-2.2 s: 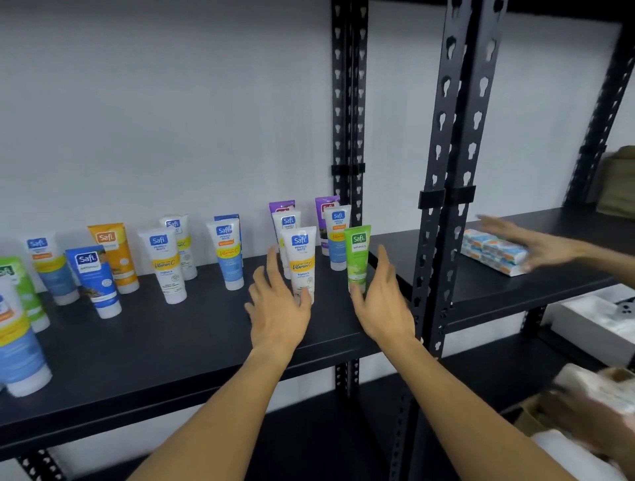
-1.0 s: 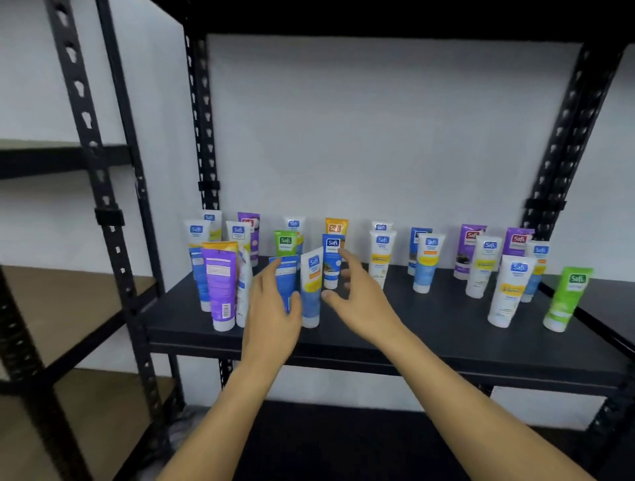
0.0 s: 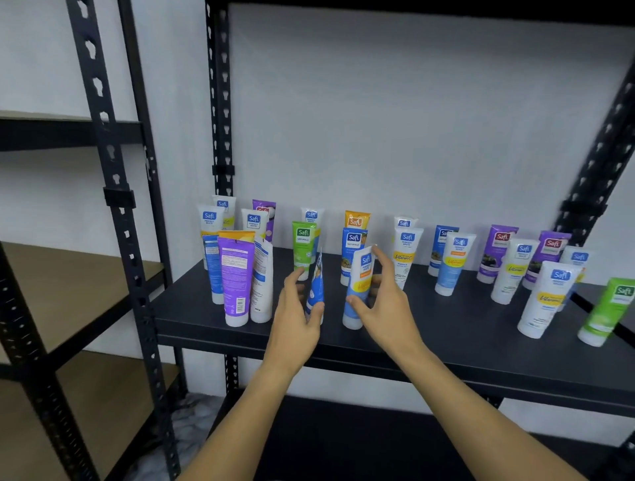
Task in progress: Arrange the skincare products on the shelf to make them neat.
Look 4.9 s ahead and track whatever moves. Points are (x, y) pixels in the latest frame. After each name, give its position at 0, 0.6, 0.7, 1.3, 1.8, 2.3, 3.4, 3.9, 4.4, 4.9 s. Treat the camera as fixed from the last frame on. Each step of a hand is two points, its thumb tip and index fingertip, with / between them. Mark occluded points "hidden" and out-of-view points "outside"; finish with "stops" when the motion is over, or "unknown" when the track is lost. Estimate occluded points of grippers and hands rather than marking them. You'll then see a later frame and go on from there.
blue Safi Naturals tube: (316, 286) (328, 282) (339, 279) (400, 273) (410, 274) (419, 275) (412, 279) (412, 280) (413, 280) (411, 285)
white, yellow and light blue Safi tube: (358, 287) (379, 282) (398, 280) (474, 285) stops
left hand: (319, 304)/(304, 266) (336, 304)/(315, 258) (348, 301)/(326, 255) (409, 294)/(388, 246) (416, 294)/(398, 248) (426, 294)/(404, 252) (414, 302)/(398, 258) (414, 303)/(399, 259) (416, 304)/(399, 258) (405, 310)/(376, 277)
right hand: (347, 297)/(372, 246) (369, 302)/(396, 252) (386, 299)/(418, 250) (460, 301)/(501, 261) (460, 306)/(498, 266) (459, 310)/(499, 270) (459, 311)/(492, 270) (459, 312)/(493, 269) (458, 312)/(492, 270) (462, 315)/(505, 287)

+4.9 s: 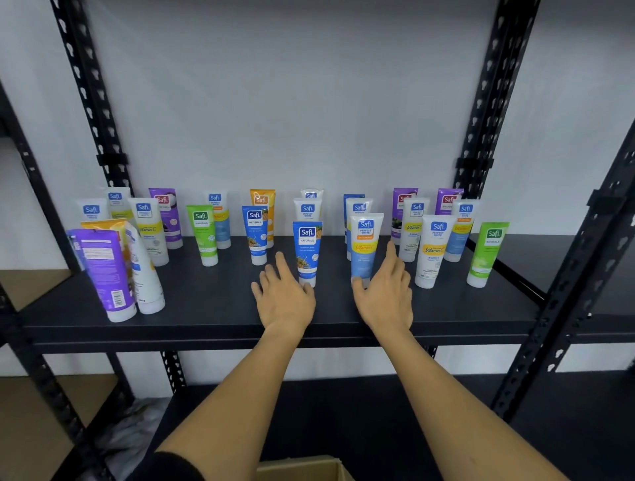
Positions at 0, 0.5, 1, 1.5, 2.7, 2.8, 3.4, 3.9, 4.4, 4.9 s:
purple Safi Naturals tube: (107, 275) (107, 275) (107, 275) (112, 264) (97, 279) (92, 279) (89, 278) (103, 267) (154, 237) (169, 238)
white Safi tube with yellow band: (144, 270) (144, 270) (144, 270) (144, 270) (144, 270) (144, 270) (140, 271) (174, 262) (232, 250) (243, 251)
left hand: (304, 280)/(273, 251) (271, 296)/(260, 282) (114, 238)/(117, 216) (104, 253)/(75, 223) (89, 268)/(54, 245) (86, 270)/(52, 247) (91, 287)/(44, 255) (114, 289)/(62, 250) (167, 258)/(124, 218) (183, 257)/(140, 220)
right hand: (356, 277)/(392, 245) (344, 301)/(359, 303) (156, 231)/(169, 208) (134, 244)/(121, 214) (119, 268)/(129, 217) (120, 269)/(131, 219) (125, 275)/(138, 226) (156, 271)/(182, 219) (213, 253)/(247, 214) (225, 257)/(258, 221)

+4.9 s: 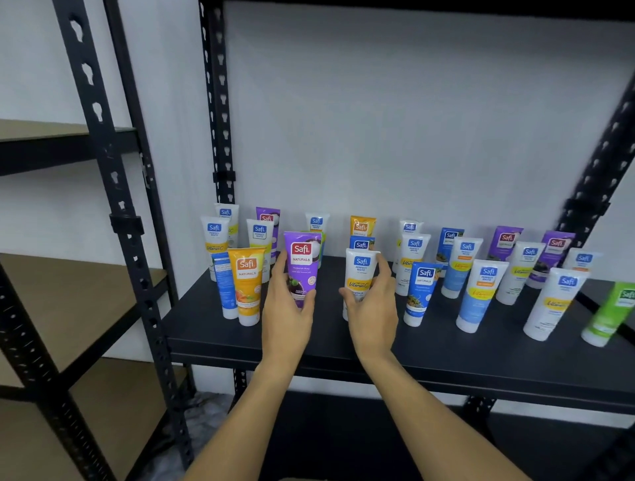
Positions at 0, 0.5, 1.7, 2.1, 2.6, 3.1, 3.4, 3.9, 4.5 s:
orange Safi Naturals tube: (247, 286) (247, 286) (247, 286) (247, 286) (247, 286) (247, 286) (247, 286) (175, 295) (164, 292)
blue Safi Naturals tube: (225, 285) (225, 285) (225, 285) (225, 285) (225, 285) (225, 285) (225, 285) (188, 291) (176, 288)
left hand: (313, 288)/(282, 251) (317, 291)/(291, 253) (313, 298)/(287, 262) (313, 299)/(287, 262) (314, 304)/(284, 273) (299, 326)/(292, 309) (233, 295)/(238, 285) (216, 290)/(210, 258) (225, 297)/(218, 264)
right hand: (344, 288)/(380, 258) (344, 311)/(387, 269) (350, 311)/(382, 267) (351, 311)/(384, 267) (346, 312)/(384, 279) (349, 332)/(356, 329) (282, 298)/(289, 273) (235, 295)/(262, 248) (237, 301)/(262, 254)

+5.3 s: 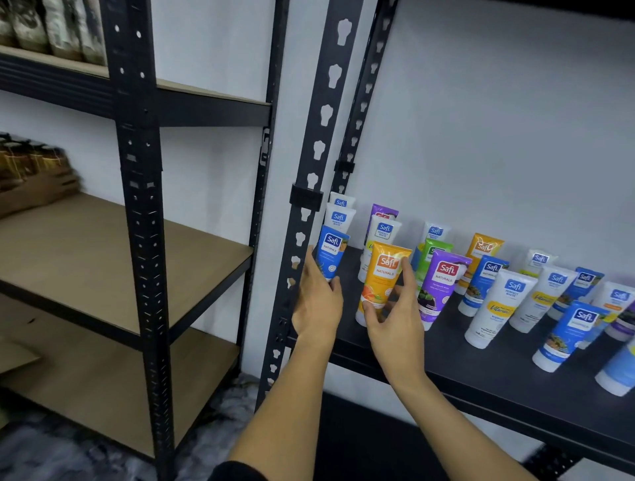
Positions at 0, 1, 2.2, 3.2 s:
orange Safi Naturals tube: (380, 283) (371, 273) (379, 271) (380, 273)
left hand: (332, 279)/(308, 246) (328, 278)/(309, 243) (328, 279)/(308, 244) (340, 298)/(307, 262)
right hand: (366, 300)/(409, 260) (358, 290)/(397, 253) (364, 285)/(404, 254) (380, 327)/(404, 293)

